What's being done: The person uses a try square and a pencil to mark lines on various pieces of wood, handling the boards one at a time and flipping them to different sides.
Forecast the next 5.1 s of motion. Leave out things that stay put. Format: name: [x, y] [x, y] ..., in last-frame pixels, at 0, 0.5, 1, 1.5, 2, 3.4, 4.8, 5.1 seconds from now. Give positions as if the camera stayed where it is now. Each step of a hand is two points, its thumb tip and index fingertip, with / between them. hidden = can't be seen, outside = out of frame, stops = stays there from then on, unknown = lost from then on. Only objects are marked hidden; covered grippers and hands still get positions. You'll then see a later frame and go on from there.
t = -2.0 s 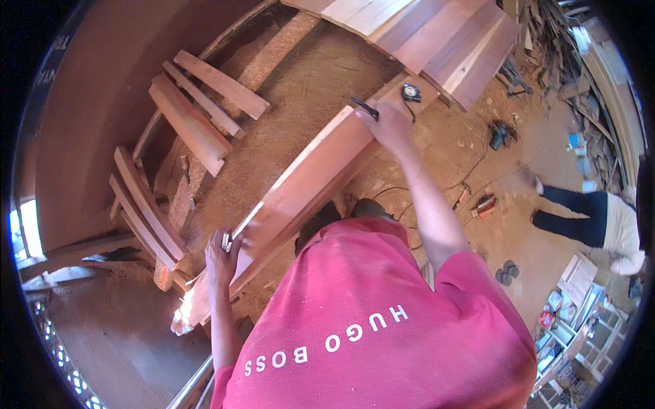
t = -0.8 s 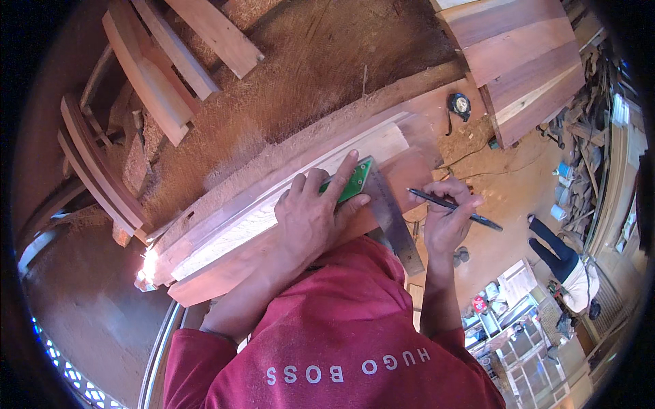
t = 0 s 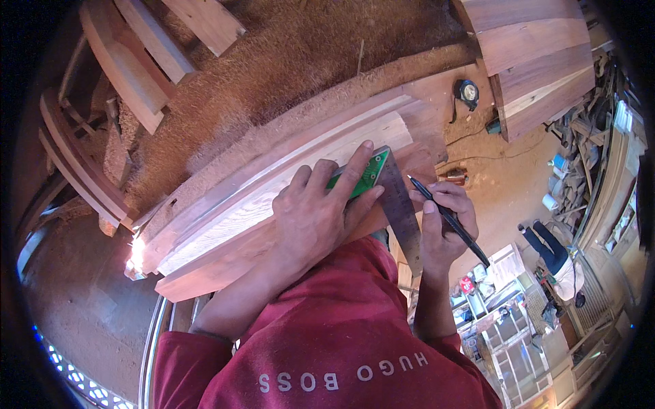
try square with green handle: [393, 189] [391, 188] [390, 187] [389, 188] [391, 188] [190, 275] [186, 284] [184, 284]
black marking pencil: [448, 219] [445, 219] [442, 220] [440, 219] [451, 256] [176, 231] [164, 252] [164, 254]
left hand: [374, 196]/[367, 144] [374, 198]/[370, 146] [374, 198]/[367, 148] [372, 196]/[363, 148] [371, 190]/[365, 141] [224, 293]/[192, 285] [179, 261]/[170, 261] [175, 264]/[170, 262]
right hand: [424, 203]/[432, 195] [422, 203]/[429, 197] [416, 204]/[426, 196] [410, 200]/[423, 194] [430, 235]/[436, 230] [189, 256]/[190, 243] [174, 267]/[175, 262] [174, 269]/[174, 264]

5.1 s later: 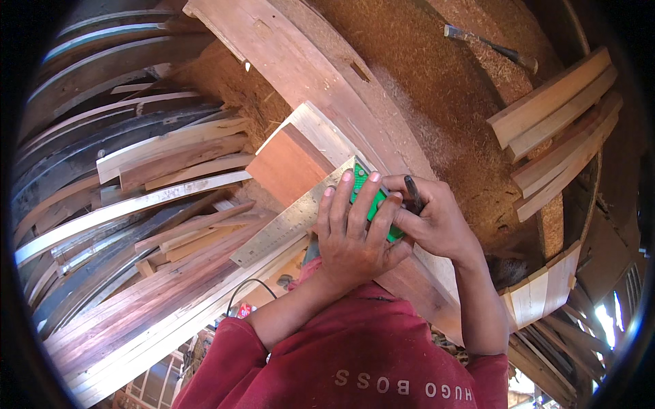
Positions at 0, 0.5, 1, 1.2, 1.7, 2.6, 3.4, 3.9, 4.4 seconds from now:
try square with green handle: [319, 194] [320, 194] [315, 200] [296, 218] [315, 205] [318, 199] [546, 304] [508, 336] [502, 356]
black marking pencil: [412, 192] [412, 193] [432, 129] [299, 185] [341, 147] [376, 91] hidden hidden [457, 349]
reddish wooden board: [384, 254] [384, 254] [384, 254] [384, 254] [384, 254] [384, 254] [369, 231] [383, 243] [401, 262]
left hand: [412, 231]/[391, 194] [411, 230]/[392, 195] [412, 228]/[391, 194] [412, 236]/[390, 192] [415, 236]/[395, 193] [414, 231]/[397, 194] [415, 312]/[436, 301] [412, 306]/[435, 302] [426, 336]/[444, 344]
right hand: [392, 215]/[386, 198] [392, 214]/[379, 190] [392, 134]/[384, 144] [280, 202]/[299, 189] [308, 172]/[319, 163] [346, 122]/[365, 116] [515, 335]/[518, 328] [475, 352]/[475, 345] [469, 360]/[472, 352]

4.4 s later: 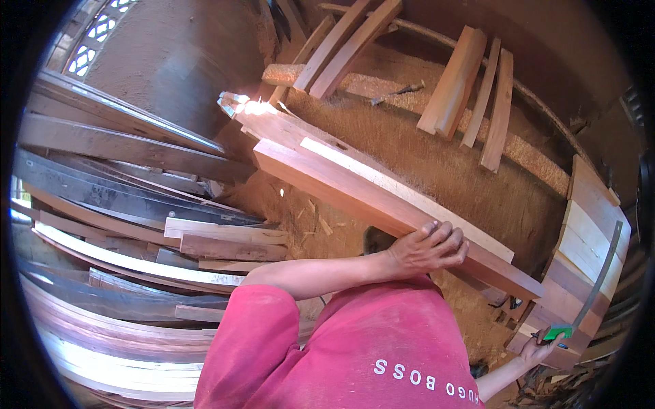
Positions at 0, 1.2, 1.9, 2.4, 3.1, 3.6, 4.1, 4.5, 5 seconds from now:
try square with green handle: [594, 292] [572, 291] [490, 222] [441, 232] [441, 225] [442, 227] [434, 214] [414, 210] [414, 195]
black marking pencil: [540, 335] [528, 334] [494, 301] [462, 271] [464, 268] [462, 269] [440, 263] [420, 253] [414, 244]
reddish wooden board: [394, 217] [421, 165] [309, 77] [279, 60] [268, 114] [210, 126] [323, 78] [350, 39] [363, 39]
left hand: [446, 255]/[464, 243] [433, 135]/[439, 147] [259, 37]/[301, 24] [245, 50]/[272, 31] [229, 78]/[248, 74] [212, 113]/[212, 114] [321, 77]/[322, 76] [346, 42]/[342, 44] [344, 60]/[338, 52]
right hand: [563, 334]/[560, 326] [550, 329]/[548, 322] [496, 266]/[499, 262] [461, 261]/[457, 262] [459, 260]/[456, 262] [454, 261]/[450, 263] [435, 258]/[432, 258] [413, 254]/[409, 253] [409, 233]/[403, 237]

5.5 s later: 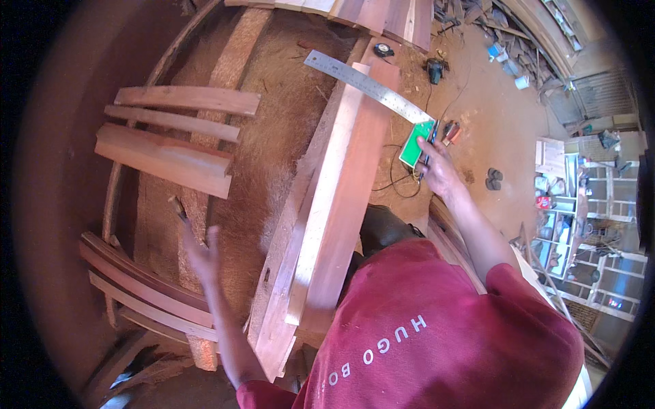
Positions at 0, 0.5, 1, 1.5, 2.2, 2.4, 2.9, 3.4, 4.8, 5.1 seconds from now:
try square with green handle: [391, 100] [416, 71] [428, 79] [408, 84] [376, 92] stops
black marking pencil: [431, 141] [442, 110] [449, 114] [435, 110] [396, 114] [400, 112] [401, 113] [404, 112] [412, 109] [419, 72]
reddish wooden board: [353, 189] [360, 152] [357, 145] [352, 137] [374, 149] stops
left hand: [214, 232]/[189, 224] [386, 119]/[355, 89] [368, 152]/[341, 108] [360, 152]/[333, 116] [395, 135]/[390, 98] stops
right hand: [418, 139]/[417, 140] [435, 102]/[432, 105] [442, 107]/[437, 108] [427, 110]/[421, 112] [386, 117]/[378, 117] [391, 111]/[382, 112] [392, 110]/[385, 116] [396, 109]/[390, 116] [405, 101]/[398, 109] [420, 67]/[409, 75]

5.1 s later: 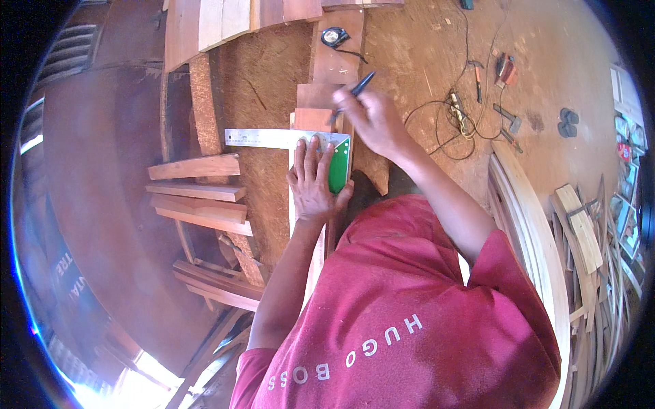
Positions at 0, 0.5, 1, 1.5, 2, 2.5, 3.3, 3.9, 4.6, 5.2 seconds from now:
try square with green handle: [312, 139] [294, 137] [302, 136] [310, 139] [280, 244] [309, 297] [311, 296] [309, 297] [309, 302] [310, 304]
black marking pencil: [353, 94] [308, 116] [324, 112] [403, 127] [375, 152] [297, 259] [281, 264] [294, 272] [285, 288] [277, 319]
reddish wooden board: [315, 225] [315, 225] [315, 225] [315, 225] [315, 225] [309, 273] [310, 286] stops
left hand: [349, 182]/[329, 144] [351, 181]/[328, 146] [352, 181]/[331, 144] [349, 183]/[329, 146] [281, 273]/[277, 262] [331, 307]/[335, 302] [325, 299]/[334, 294] [317, 297]/[327, 294] [317, 302]/[325, 300] [317, 302]/[325, 302]
right hand: [345, 94]/[344, 100] [300, 127]/[303, 121] [314, 123]/[320, 118] [394, 131]/[396, 125] [354, 159]/[368, 154] [300, 260]/[292, 256] [292, 270]/[289, 265] [304, 275]/[299, 270] [295, 289]/[292, 287] [278, 325]/[283, 313]

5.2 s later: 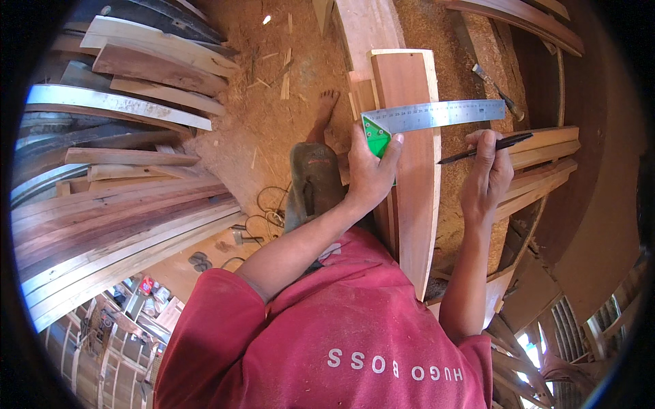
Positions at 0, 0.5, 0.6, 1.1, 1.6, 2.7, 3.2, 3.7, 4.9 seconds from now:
try square with green handle: [409, 118] [410, 119] [409, 119] [408, 120] [409, 118] [342, 19] [340, 13] outside [406, 303]
black marking pencil: [485, 148] [450, 100] [443, 95] [436, 96] [436, 86] [407, 312] [401, 314] [404, 325] [382, 335]
reddish wooden board: [414, 172] [414, 172] [414, 172] [414, 172] [414, 172] [399, 207] [389, 223] [388, 248] [403, 287]
left hand: [398, 136]/[379, 124] [400, 136]/[380, 125] [401, 135]/[380, 125] [400, 135]/[381, 124] [399, 135]/[380, 123] [370, 31]/[351, 14] [362, 35]/[347, 19] [365, 16]/[349, 10] [419, 292]/[425, 283]
right hand: [489, 132]/[470, 142] [445, 85]/[438, 93] [435, 79]/[431, 89] [425, 81]/[424, 89] [424, 75]/[427, 81] [408, 308]/[400, 306] [402, 310]/[389, 310] [408, 319]/[398, 318] [394, 330]/[391, 318]

